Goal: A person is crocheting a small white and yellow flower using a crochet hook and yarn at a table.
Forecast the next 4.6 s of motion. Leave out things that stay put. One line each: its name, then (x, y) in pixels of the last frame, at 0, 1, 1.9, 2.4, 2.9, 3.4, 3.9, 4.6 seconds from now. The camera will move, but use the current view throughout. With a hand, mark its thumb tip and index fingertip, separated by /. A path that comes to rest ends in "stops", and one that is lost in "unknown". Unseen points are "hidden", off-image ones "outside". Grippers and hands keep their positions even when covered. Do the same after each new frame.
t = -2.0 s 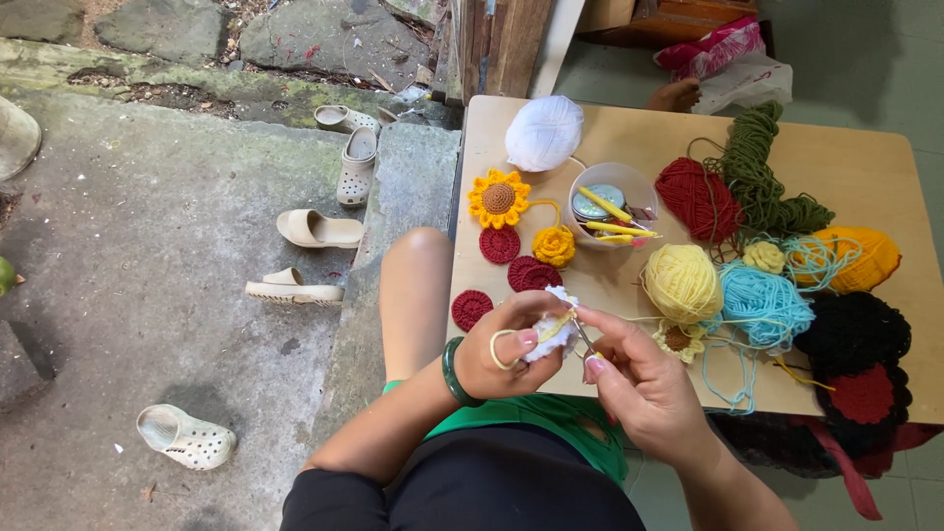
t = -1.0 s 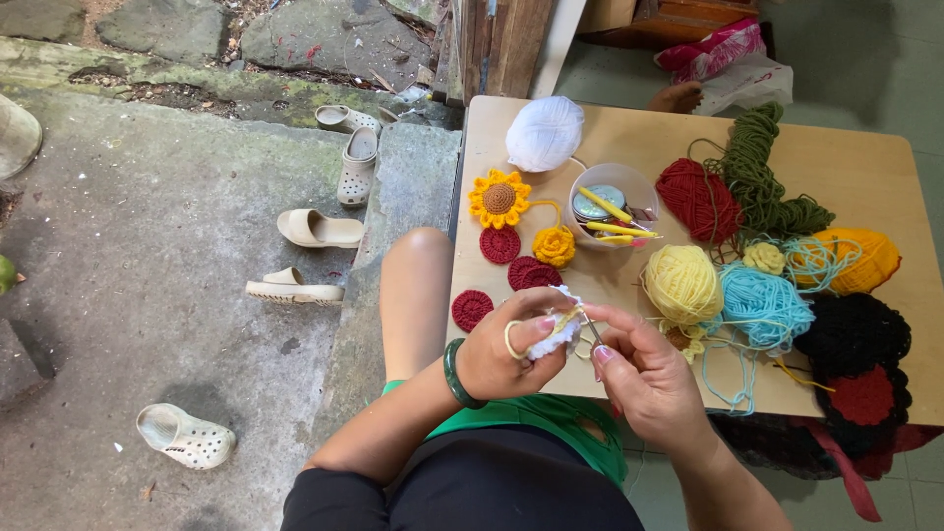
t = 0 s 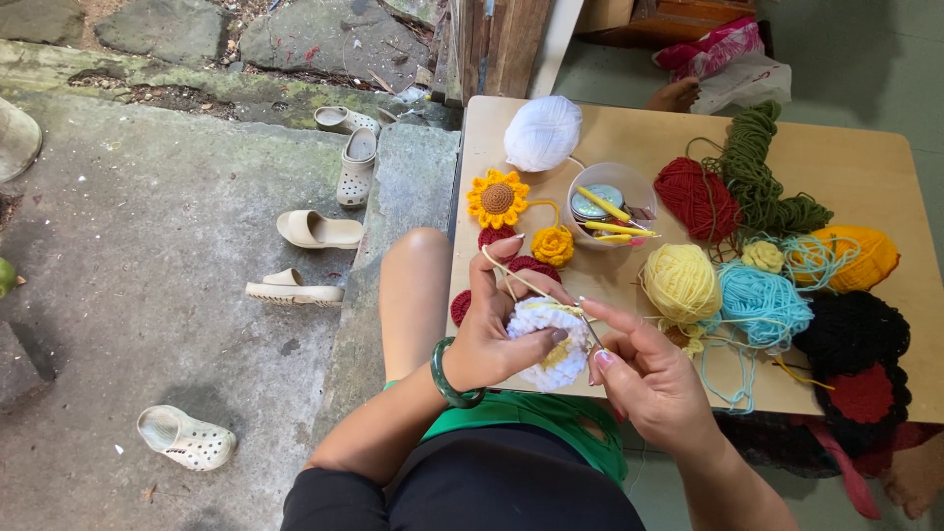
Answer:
white and yellow crochet flower: (549, 344) (560, 368) (573, 386) (569, 327) (567, 339) (553, 340) (550, 347) (559, 333)
yellow-handled crochet hook: (602, 348) (606, 364) (619, 359) (612, 328) (612, 328) (600, 339) (604, 341) hidden
left hand: (560, 333)/(525, 248) (530, 326)/(508, 291) (534, 321)/(550, 305) (564, 335)/(576, 268) (575, 330)/(580, 276) (562, 330)/(564, 282) (555, 332)/(565, 271) (559, 336)/(589, 303)
right hand: (603, 357)/(584, 303) (574, 368)/(577, 335) (583, 382)/(566, 341) (581, 330)/(580, 291) (608, 341)/(610, 313) (596, 352)/(588, 320) (607, 354)/(587, 322) (613, 357)/(588, 320)

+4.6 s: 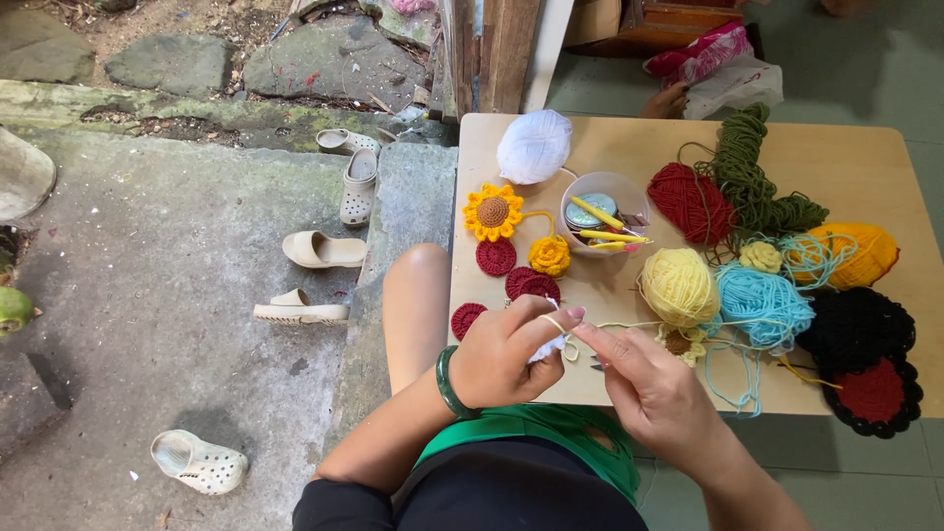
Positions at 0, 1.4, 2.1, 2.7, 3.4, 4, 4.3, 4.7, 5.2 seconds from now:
white and yellow crochet flower: (550, 342) (545, 343) (529, 344) (529, 346) (531, 344) (525, 344) (526, 344) (532, 350) (553, 351)
yellow-handled crochet hook: hidden (588, 338) (589, 352) (598, 360) (598, 357) (599, 352) (597, 355) (600, 368) (597, 353)
left hand: (552, 345)/(578, 311) (558, 334)/(553, 262) (536, 340)/(560, 269) (535, 340)/(569, 276) (542, 348)/(573, 264) (537, 348)/(579, 274) (539, 351)/(586, 281) (544, 361)/(593, 292) (566, 333)/(579, 283)
right hand: (606, 364)/(578, 328) (587, 353)/(583, 322) (597, 366)/(566, 329) (601, 372)/(566, 338) (604, 368)/(592, 339) (610, 365)/(589, 343) (611, 373)/(590, 351) (611, 374)/(589, 363) (608, 360)/(584, 332)

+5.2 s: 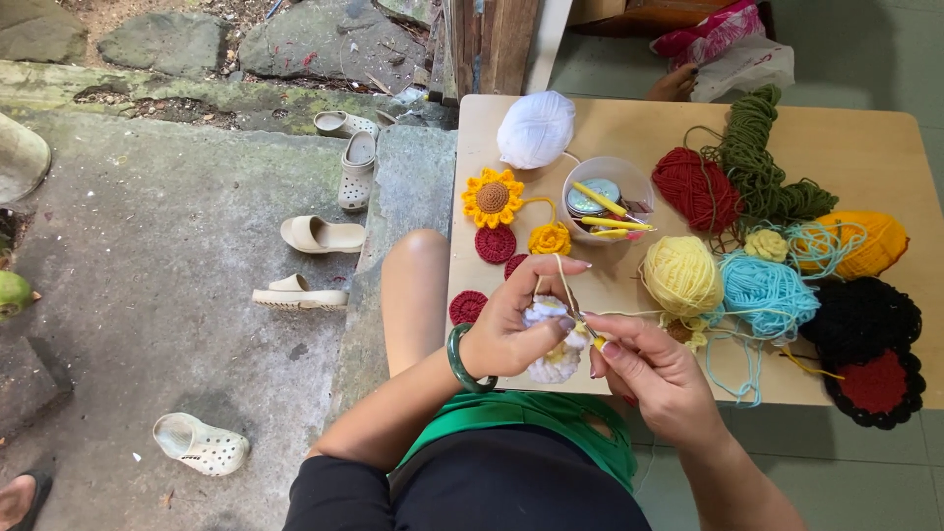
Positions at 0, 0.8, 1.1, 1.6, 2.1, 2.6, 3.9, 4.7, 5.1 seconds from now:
white and yellow crochet flower: (553, 341) (549, 347) (549, 332) (548, 325) (553, 315) (554, 318) (534, 337) (526, 338) (517, 343)
yellow-handled crochet hook: (599, 342) (583, 338) (579, 336) (579, 330) (579, 324) (579, 319) (598, 347) (612, 344) (596, 349)
left hand: (567, 322)/(581, 271) (546, 339)/(562, 287) (555, 342)/(560, 293) (553, 339)/(555, 319) (564, 340)/(538, 343) (551, 333)/(523, 275) (569, 338)/(573, 252) (543, 337)/(589, 265) (530, 343)/(592, 295)
right hand: (610, 349)/(586, 321) (626, 370)/(585, 333) (625, 368)/(581, 331) (611, 362)/(579, 327) (578, 354)/(573, 321) (577, 351)/(580, 325) (602, 358)/(576, 323) (623, 350)/(601, 336) (620, 360)/(591, 345)

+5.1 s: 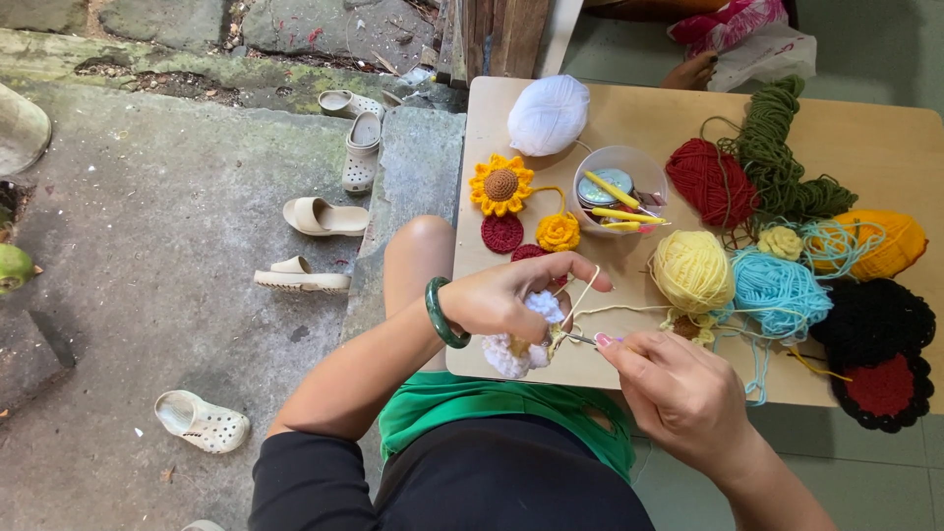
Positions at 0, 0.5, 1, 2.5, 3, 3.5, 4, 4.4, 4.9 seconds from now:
white and yellow crochet flower: (524, 336) (526, 337) (564, 335) (568, 293) (572, 301) (553, 281) (556, 304) (552, 293) (560, 306)
yellow-handled crochet hook: (605, 345) (605, 352) (611, 310) (585, 266) (590, 276) (543, 224) (568, 267) (575, 266) (598, 309)
left hand: (537, 337)/(603, 289) (544, 342)/(606, 297) (584, 297)/(591, 288) (534, 272)/(538, 278) (530, 273)/(534, 276) (512, 249)/(515, 254) (515, 262)/(517, 267) (507, 269)/(509, 274) (526, 290)/(527, 293)
right hand: (629, 357)/(601, 341) (626, 369)/(600, 347) (620, 316)/(609, 303) (570, 300)/(578, 279) (571, 316)/(595, 290) (561, 312)/(617, 279) (549, 323)/(559, 296) (552, 319)/(569, 319) (570, 316)/(576, 322)

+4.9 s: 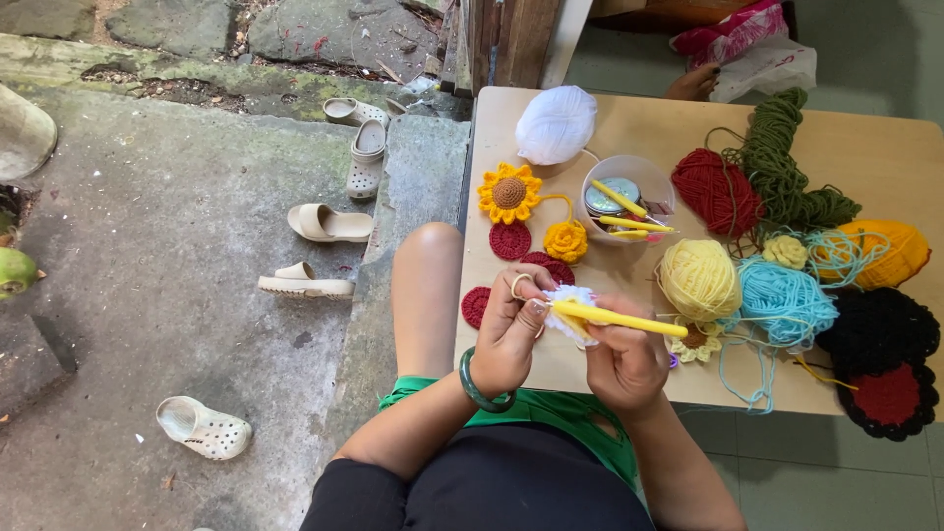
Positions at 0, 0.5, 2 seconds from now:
white and yellow crochet flower: (572, 314) (583, 327) (579, 351)
yellow-handled crochet hook: (611, 317) (617, 345) (637, 365)
left hand: (539, 298)/(539, 301) (550, 314)/(548, 313) (565, 386)/(508, 296)
right hand: (582, 325)/(589, 330) (566, 354)/(607, 337) (622, 379)/(610, 366)

